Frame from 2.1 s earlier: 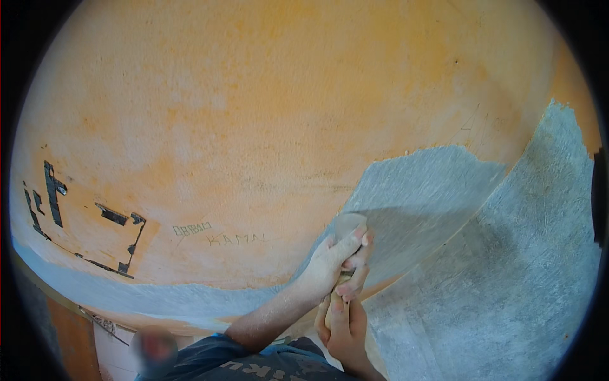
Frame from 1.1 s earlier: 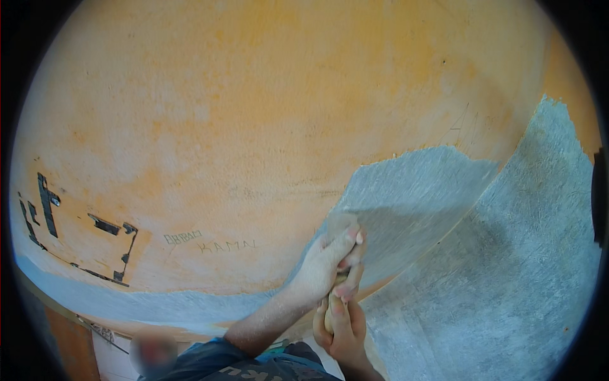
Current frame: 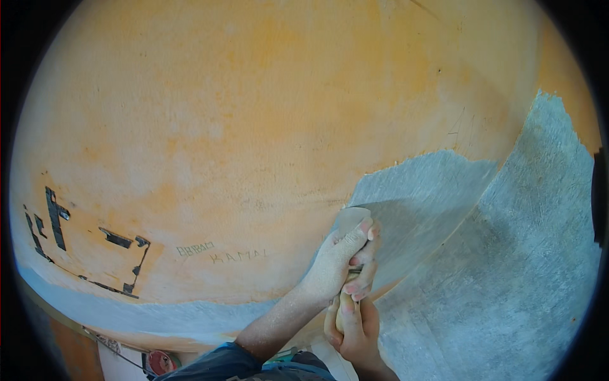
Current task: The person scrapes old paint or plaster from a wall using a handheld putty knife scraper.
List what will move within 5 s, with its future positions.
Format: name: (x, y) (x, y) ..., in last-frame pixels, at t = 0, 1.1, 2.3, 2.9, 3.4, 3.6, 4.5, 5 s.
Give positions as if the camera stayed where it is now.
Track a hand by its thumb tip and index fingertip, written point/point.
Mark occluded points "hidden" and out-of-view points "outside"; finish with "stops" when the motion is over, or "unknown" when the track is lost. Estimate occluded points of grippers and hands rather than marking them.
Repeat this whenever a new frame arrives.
metal putty knife with yellowish handle: (351, 263) (356, 258) (360, 252) (363, 244) (366, 239) (365, 252) (373, 240) (336, 290)
left hand: (367, 218)/(375, 236) (371, 207)/(380, 225) (369, 201)/(382, 215) (372, 196)/(385, 210) (374, 189)/(388, 204) (377, 194)/(389, 207) (378, 187)/(389, 204) (335, 252)/(345, 266)
right hand: (349, 297)/(334, 299) (351, 296)/(335, 300) (355, 291)/(341, 294) (360, 286)/(341, 291) (363, 284)/(344, 291) (365, 288)/(344, 295) (381, 278)/(357, 291) (341, 308)/(327, 318)

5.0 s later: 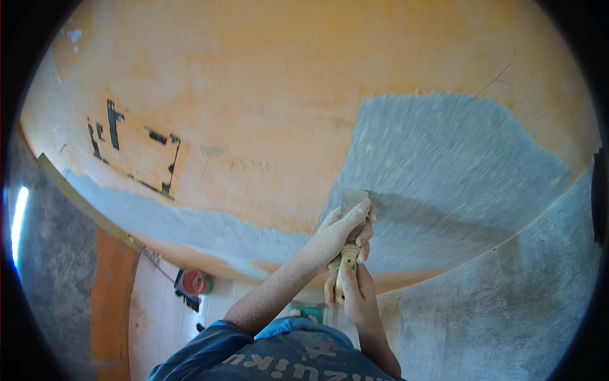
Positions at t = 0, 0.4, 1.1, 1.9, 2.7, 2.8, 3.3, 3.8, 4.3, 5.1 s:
metal putty knife with yellowish handle: (351, 242) (325, 262) (316, 265) (314, 266) (314, 265) (314, 264) (316, 262) (319, 267) (316, 267) (312, 266)
left hand: (361, 198)/(370, 220) (322, 239)/(334, 253) (320, 242)/(323, 258) (319, 242)/(319, 259) (320, 240)/(319, 258) (319, 240)/(319, 257) (319, 239)/(320, 258) (318, 242)/(332, 253) (318, 239)/(326, 259) (319, 239)/(323, 260)
right hand: (348, 264)/(334, 269) (324, 271)/(316, 280) (315, 269)/(303, 276) (315, 269)/(303, 271) (315, 271)/(304, 270) (309, 273)/(300, 274) (311, 270)/(299, 274) (319, 270)/(312, 268) (310, 273)/(307, 270) (309, 270)/(305, 265)

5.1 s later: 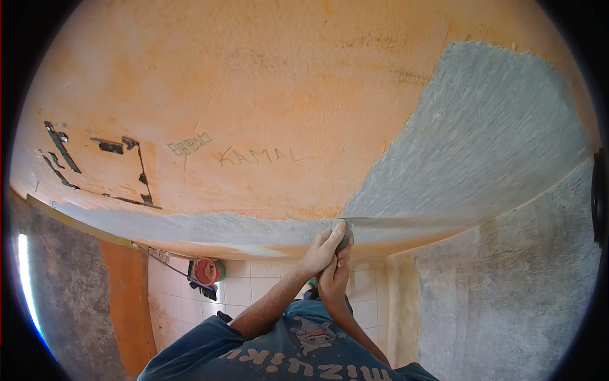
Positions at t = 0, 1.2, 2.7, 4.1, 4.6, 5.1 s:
right hand: (334, 252)/(328, 246) (336, 252)/(330, 251) (336, 252)/(327, 256) stops

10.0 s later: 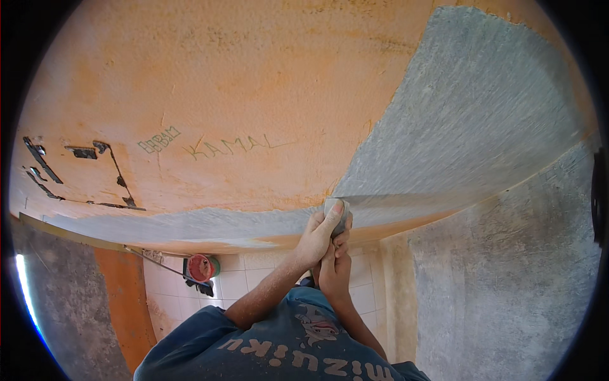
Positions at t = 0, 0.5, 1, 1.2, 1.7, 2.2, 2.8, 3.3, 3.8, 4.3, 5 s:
metal putty knife with yellowish handle: (334, 236) (334, 233) (336, 234) (336, 232) (336, 233) (339, 232) (339, 231) (344, 228) (344, 228) (344, 230) (351, 229)
left hand: (341, 198)/(347, 226) (343, 195)/(348, 222) (344, 195)/(349, 224) (342, 194)/(348, 223) (344, 194)/(348, 222) (347, 189)/(352, 216) (346, 188)/(354, 214) (352, 182)/(361, 211) (354, 177)/(364, 207) (356, 181)/(364, 207) (368, 184)/(369, 209)
right hand: (331, 242)/(319, 252) (332, 238)/(320, 244) (333, 238)/(320, 248) (332, 237)/(319, 247) (333, 238)/(321, 248) (336, 236)/(322, 248) (336, 237)/(322, 253) (341, 237)/(326, 251) (340, 238)/(327, 258) (341, 236)/(329, 257) (347, 237)/(333, 248)

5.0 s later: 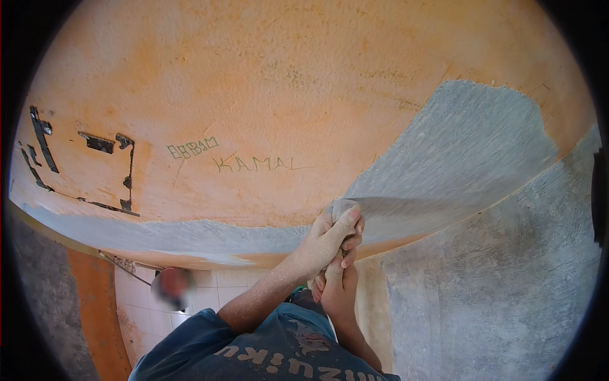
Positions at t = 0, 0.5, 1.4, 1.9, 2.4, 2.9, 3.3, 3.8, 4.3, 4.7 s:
metal putty knife with yellowish handle: (340, 248) (344, 244) (356, 238) (361, 238) (362, 236) (373, 229) stops
left hand: (358, 209)/(357, 230) (366, 204)/(363, 229) (379, 192)/(377, 224) (384, 186)/(385, 219) (391, 180)/(388, 215) (404, 171)/(402, 209) (386, 173)/(394, 206) (373, 186)/(397, 207) (399, 184)/(398, 215) (402, 190)/(400, 218)
right hand: (335, 255)/(322, 266) (339, 253)/(327, 260) (351, 250)/(334, 261) (363, 246)/(345, 255) (362, 244)/(346, 254) (369, 243)/(354, 250) (376, 256)/(351, 255) (365, 251)/(354, 254) (361, 259)/(347, 267) (358, 260)/(344, 271)

